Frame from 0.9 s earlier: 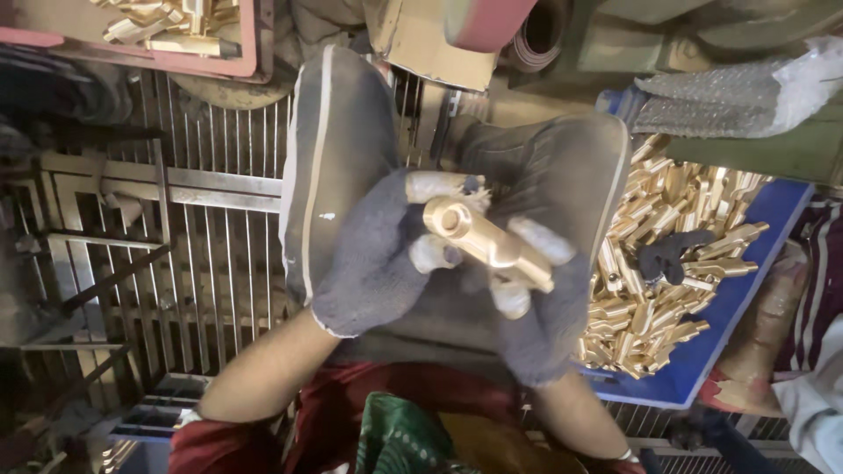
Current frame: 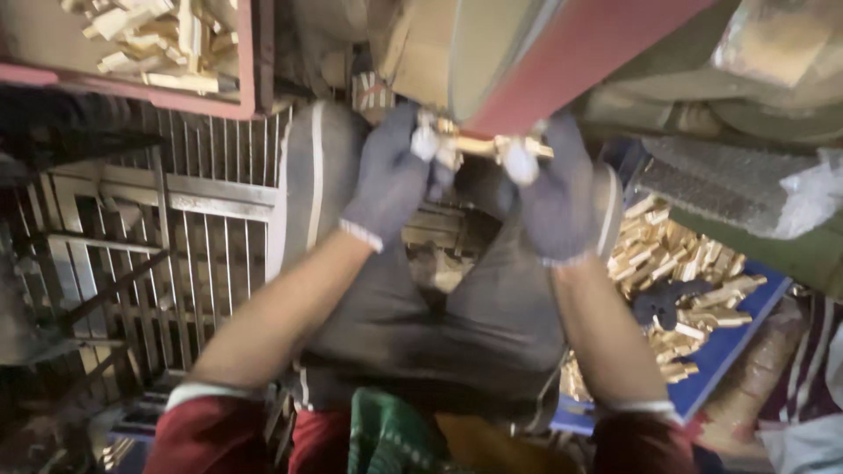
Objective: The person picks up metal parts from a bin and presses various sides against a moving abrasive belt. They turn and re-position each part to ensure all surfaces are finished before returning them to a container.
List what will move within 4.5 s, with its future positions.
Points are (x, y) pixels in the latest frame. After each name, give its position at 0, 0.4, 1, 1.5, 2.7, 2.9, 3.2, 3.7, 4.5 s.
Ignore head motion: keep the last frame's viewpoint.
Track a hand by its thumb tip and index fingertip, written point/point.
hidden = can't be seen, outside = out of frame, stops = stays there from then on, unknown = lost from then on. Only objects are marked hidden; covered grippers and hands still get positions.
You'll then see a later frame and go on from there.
brass metal part: (482, 144) (491, 140) (482, 105) (496, 132) (506, 138) (498, 136) (496, 144) (477, 132) (533, 268)
left hand: (431, 129)/(442, 130) (432, 122)/(443, 124) (427, 120)/(435, 93) (442, 134)/(453, 116) (447, 136)/(457, 120) (442, 141)/(450, 114) (438, 137)/(444, 117) (427, 136)/(436, 111) (458, 229)/(482, 216)
right hand: (506, 142)/(517, 125) (517, 135)/(524, 110) (514, 125)/(518, 97) (532, 130)/(531, 120) (537, 140)/(536, 126) (514, 140)/(520, 112) (501, 155)/(514, 120) (509, 143)/(511, 119) (543, 289)/(573, 244)

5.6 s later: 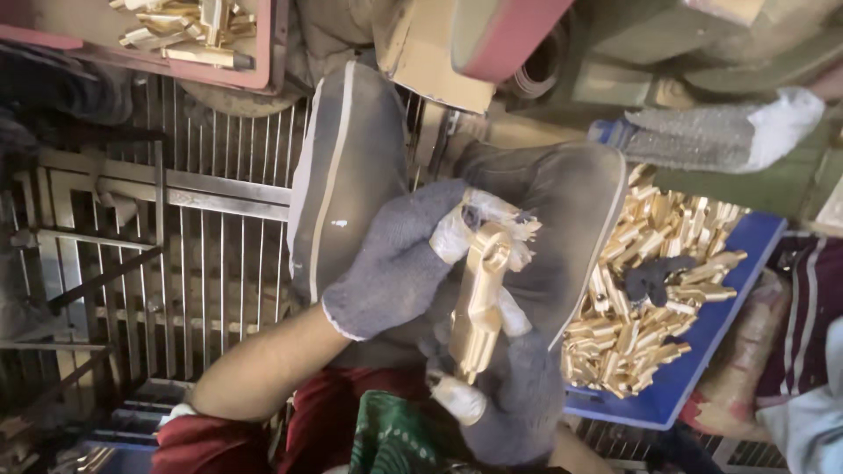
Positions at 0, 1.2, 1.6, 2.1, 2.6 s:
brass metal part: (481, 300) (458, 107) (465, 117) (473, 105) (449, 109)
left hand: (471, 224)/(507, 219) (448, 80)/(466, 93) (447, 97)/(470, 107) (460, 97)/(468, 92) (441, 84)/(456, 92)
right hand: (439, 375)/(496, 290) (447, 107)/(434, 109) (450, 114)/(440, 120) (457, 131)/(446, 111) (446, 84)/(430, 98)

